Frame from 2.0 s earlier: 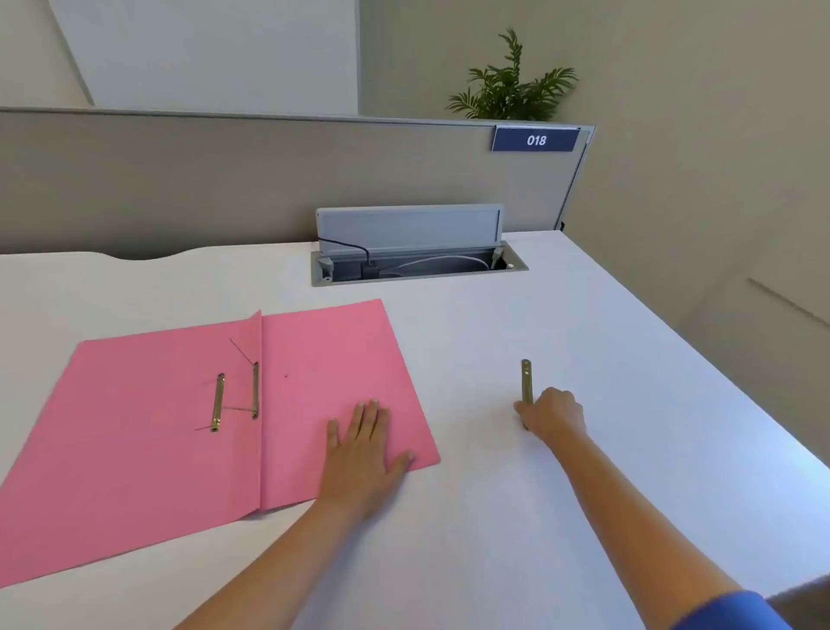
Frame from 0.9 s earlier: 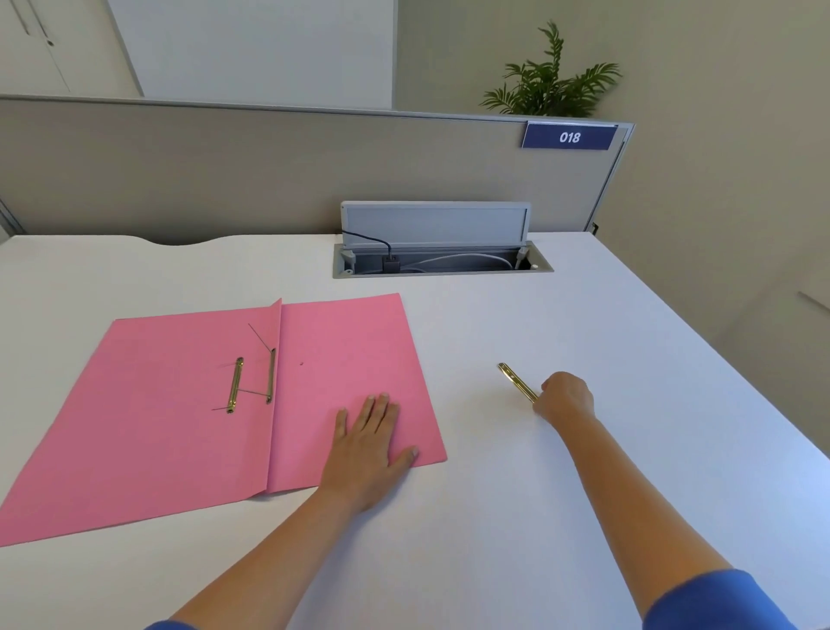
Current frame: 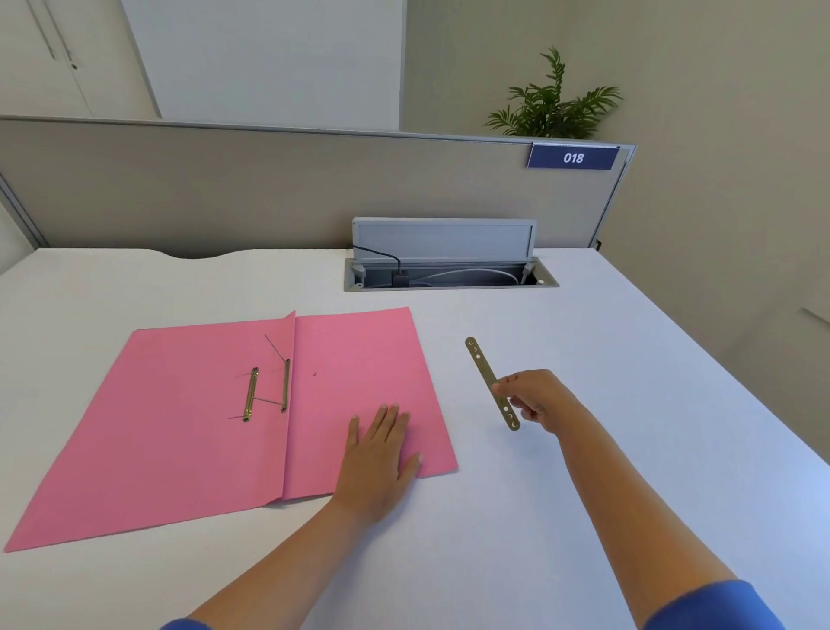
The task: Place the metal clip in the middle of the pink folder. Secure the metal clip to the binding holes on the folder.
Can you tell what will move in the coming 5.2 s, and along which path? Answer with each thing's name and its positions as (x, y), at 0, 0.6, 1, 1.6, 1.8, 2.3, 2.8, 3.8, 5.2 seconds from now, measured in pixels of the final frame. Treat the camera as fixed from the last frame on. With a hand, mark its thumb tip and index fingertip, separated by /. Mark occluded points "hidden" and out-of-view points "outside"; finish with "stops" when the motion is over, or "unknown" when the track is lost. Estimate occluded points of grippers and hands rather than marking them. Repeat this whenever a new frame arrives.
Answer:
gold metal clip bar: (493, 383) (363, 368) (310, 362) (293, 359) (281, 359) (280, 365) (275, 366) stops
left hand: (416, 450)/(404, 406) (275, 389)/(282, 366) (231, 360)/(233, 345) (275, 353)/(283, 342) (275, 351)/(285, 340) (277, 349)/(287, 342) (273, 358)/(286, 347) (269, 362)/(270, 354) (270, 365)/(271, 356)
right hand: (495, 394)/(497, 393) (367, 378)/(363, 378) (317, 367)/(309, 368) (298, 362)/(291, 363) (290, 364)/(279, 362) (284, 368)/(277, 370) (283, 370)/(272, 368) (263, 411)/(261, 406) (277, 389)/(268, 393)

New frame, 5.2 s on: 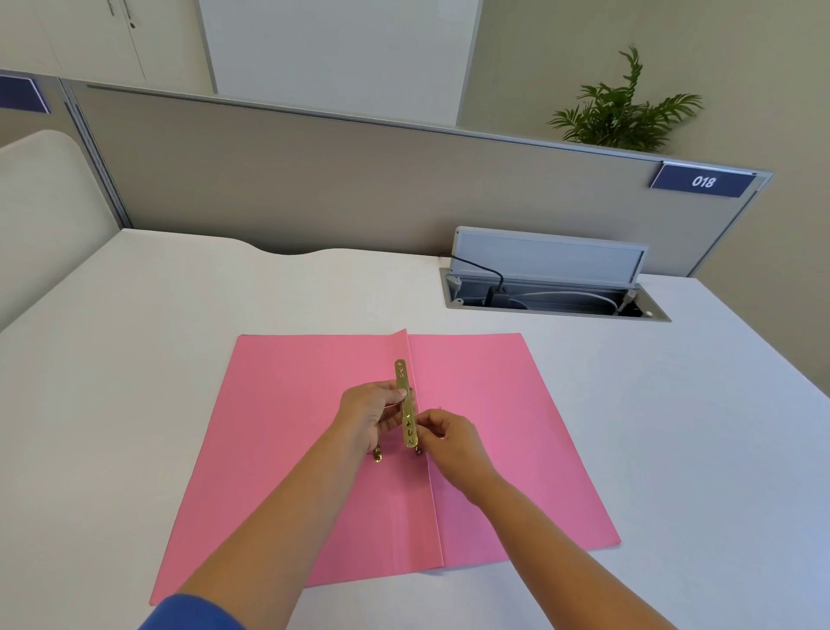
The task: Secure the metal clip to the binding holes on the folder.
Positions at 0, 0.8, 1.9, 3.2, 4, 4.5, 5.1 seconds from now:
gold metal clip bar: (406, 404) (411, 415) (439, 460) (511, 563) (521, 565) (519, 564) (513, 560)
left hand: (404, 398)/(407, 389) (409, 410)/(410, 403) (430, 462)/(434, 423) (473, 531)/(472, 479) (474, 542)/(470, 475) stops
right hand: (416, 429)/(403, 431) (416, 434)/(417, 443) (440, 476)/(450, 486) (495, 568)/(483, 565) (513, 586)/(478, 552) (496, 572)/(473, 562) outside

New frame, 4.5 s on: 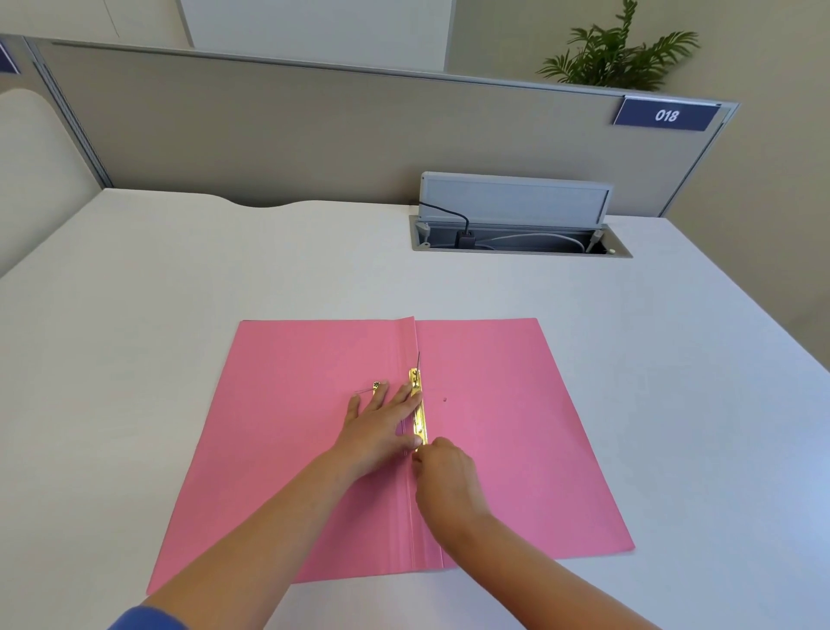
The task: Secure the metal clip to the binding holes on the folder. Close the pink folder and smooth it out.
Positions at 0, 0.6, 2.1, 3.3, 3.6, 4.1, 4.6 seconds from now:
gold metal clip bar: (419, 416) (419, 418) (419, 415) (422, 412) (425, 387) stops
pink folder: (419, 436) (419, 436) (419, 436) (419, 436) (419, 436) (419, 436) (432, 401)
left hand: (419, 437)/(419, 387) (420, 436)/(419, 386) (420, 437)/(422, 392) (419, 432)/(421, 387) (413, 404)/(414, 364) (261, 386)/(219, 389) (259, 287)/(249, 311)
right hand: (433, 456)/(418, 452) (446, 558)/(435, 523) (417, 373)/(417, 373) (440, 446)/(456, 380) (454, 482)/(464, 390) (448, 456)/(460, 370) (445, 448)/(461, 370)

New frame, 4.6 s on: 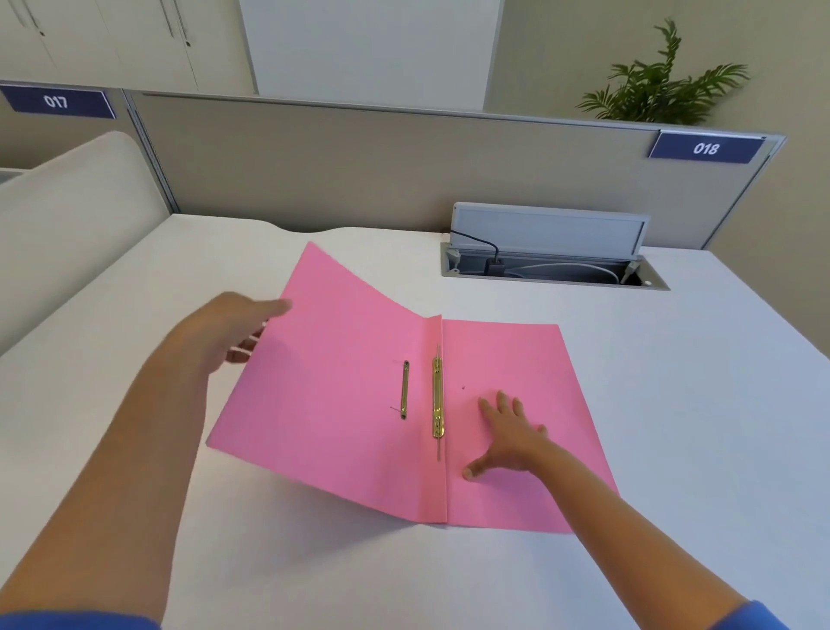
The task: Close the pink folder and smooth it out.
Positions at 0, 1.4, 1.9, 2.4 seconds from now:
pink folder: (434, 413) (505, 414) (451, 326) (428, 316)
left hand: (295, 305)/(285, 326) (421, 409)/(426, 406) (369, 312)/(373, 314) (356, 304)/(359, 317)
right hand: (462, 472)/(483, 395) (605, 448)/(583, 448) (535, 353)/(530, 351) (509, 347)/(510, 341)

